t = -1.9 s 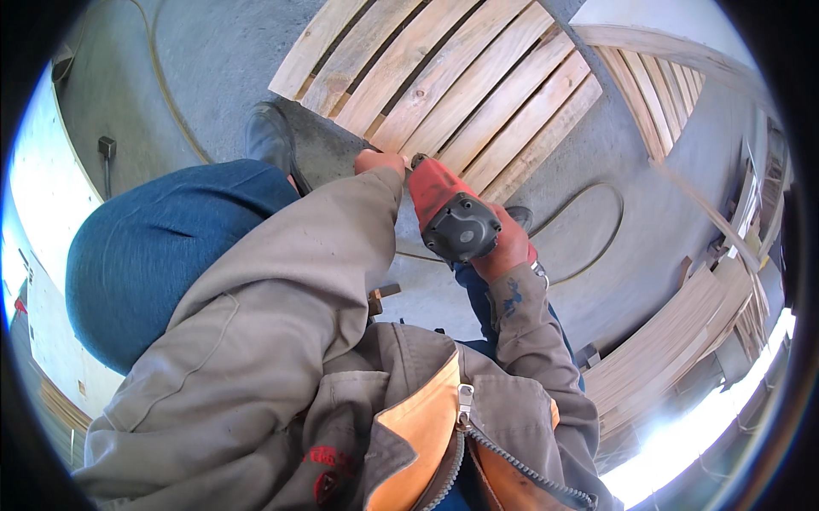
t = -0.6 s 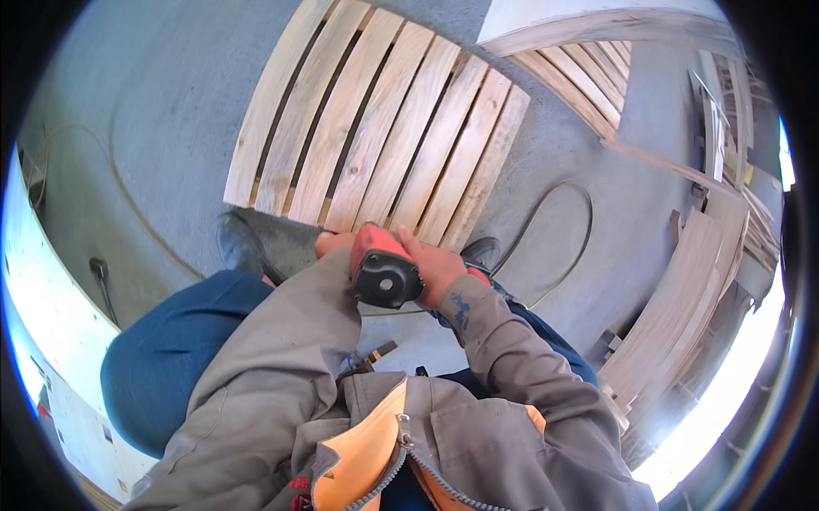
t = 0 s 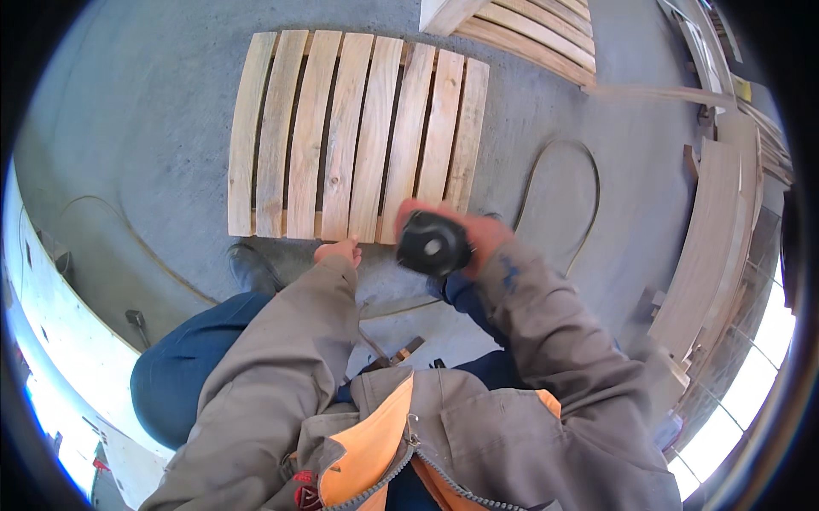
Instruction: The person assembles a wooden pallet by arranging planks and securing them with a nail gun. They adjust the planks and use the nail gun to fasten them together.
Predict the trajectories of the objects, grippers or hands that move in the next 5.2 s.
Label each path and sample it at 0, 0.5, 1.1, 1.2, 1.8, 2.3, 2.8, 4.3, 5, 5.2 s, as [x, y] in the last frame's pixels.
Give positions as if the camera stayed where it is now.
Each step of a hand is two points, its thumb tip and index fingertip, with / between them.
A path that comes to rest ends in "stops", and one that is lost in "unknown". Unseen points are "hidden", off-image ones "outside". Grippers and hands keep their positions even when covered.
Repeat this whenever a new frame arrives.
red and black nail gun: [430, 239] [553, 194] [545, 177] [546, 178] [539, 174] [535, 176] [545, 151] [551, 215] stops
pale wooden plank with dark knots: [343, 134] [343, 134] [339, 134] [341, 133] [342, 134] [339, 138] [337, 146] [342, 160] stops
greyish wooden plank: [278, 130] [278, 130] [278, 130] [278, 130] [278, 130] [278, 130] [266, 145] [270, 171] stops
left hand: [351, 235]/[349, 241] [350, 124]/[340, 109] [364, 83]/[370, 69] [363, 81]/[371, 67] [364, 84]/[374, 67] [358, 81]/[364, 64] [279, 213]/[274, 221] [318, 222]/[334, 227] stops
right hand: [449, 253]/[433, 209] [553, 219]/[554, 199] [551, 199]/[547, 183] [550, 201]/[547, 187] [543, 187]/[540, 174] [545, 202]/[541, 180] [542, 188]/[535, 170] [558, 249]/[542, 236] stops

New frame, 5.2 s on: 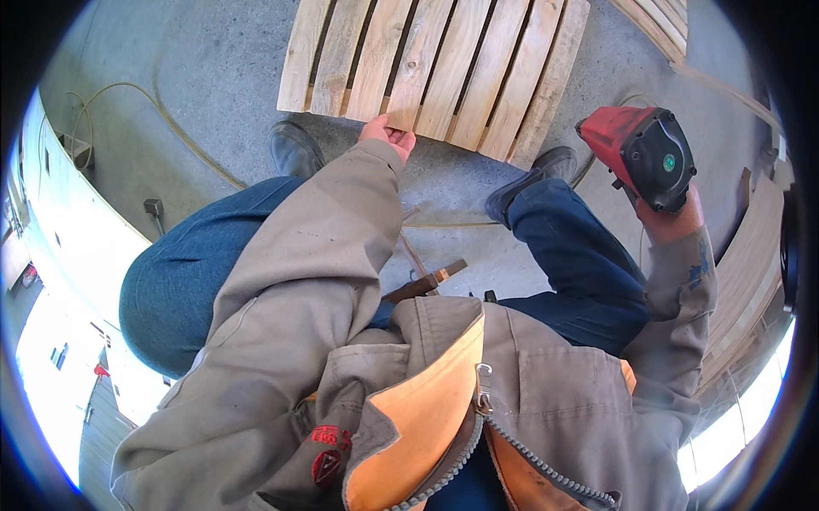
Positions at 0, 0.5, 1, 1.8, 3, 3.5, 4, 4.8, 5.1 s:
red and black nail gun: [640, 152] [633, 148] [633, 149] [633, 147] [626, 144] [627, 144] [643, 166] [647, 200] [648, 198]
left hand: [382, 116]/[394, 118] [378, 116]/[390, 119] [377, 117]/[390, 121] [378, 117]/[390, 121] [389, 124]/[394, 127] [394, 130]/[388, 131] [408, 133]/[378, 120] [403, 126]/[374, 117] [404, 125]/[375, 116]
right hand: [641, 189]/[632, 169] [637, 188]/[632, 168] [636, 188]/[633, 168] [635, 185]/[633, 170] [631, 186]/[630, 165] [630, 177]/[616, 158] [639, 201]/[631, 182] [641, 228]/[640, 210] [641, 226]/[641, 209]

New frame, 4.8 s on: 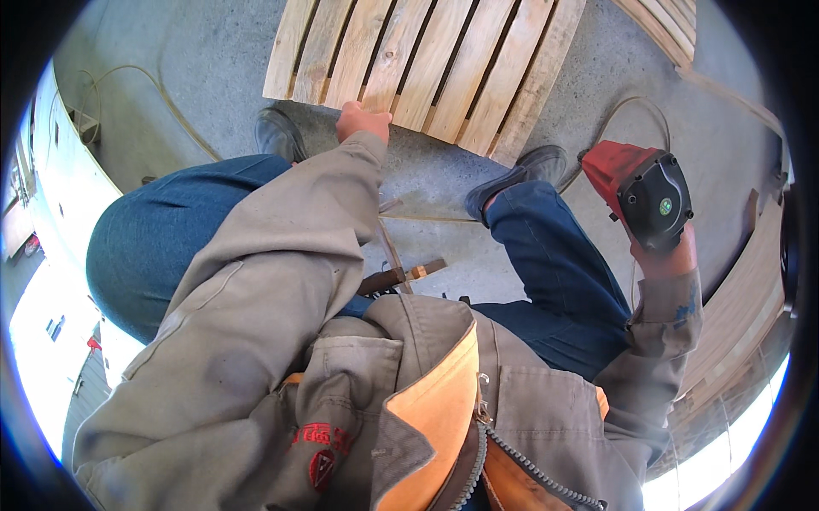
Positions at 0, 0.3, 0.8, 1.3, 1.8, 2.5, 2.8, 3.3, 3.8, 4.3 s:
red and black nail gun: [641, 193] [642, 190] [640, 184] [639, 184] [626, 166] [530, 137] [403, 136] [415, 124] [410, 126] [400, 133]
pale wooden plank with dark knots: [398, 42] [399, 41] [398, 41] [399, 42] [403, 40] [402, 30] [405, 23] stops
left hand: [386, 117]/[359, 107] [387, 116]/[360, 106] [387, 117]/[359, 107] [387, 118]/[359, 107] [385, 116]/[361, 115] [379, 115]/[376, 117] [381, 118]/[382, 127] [386, 119]/[388, 132] stops
right hand: [635, 226]/[632, 204] [635, 224]/[634, 203] [635, 221]/[632, 196] [633, 220]/[632, 196] [625, 202]/[623, 178] [558, 139]/[536, 126] [427, 142]/[408, 103] [436, 134]/[416, 103] [431, 135]/[410, 103] [427, 140]/[410, 93]

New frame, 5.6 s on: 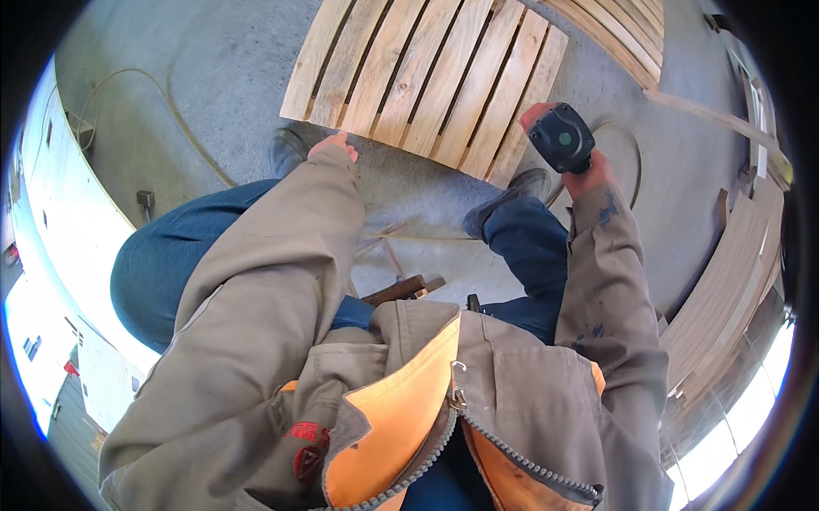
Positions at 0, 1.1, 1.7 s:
red and black nail gun: [558, 135] [534, 125] [520, 120]
greyish wooden plank: [348, 54] [367, 60] [343, 57]
right hand: [566, 165]/[562, 149] [537, 151]/[532, 141] [532, 150]/[530, 142]

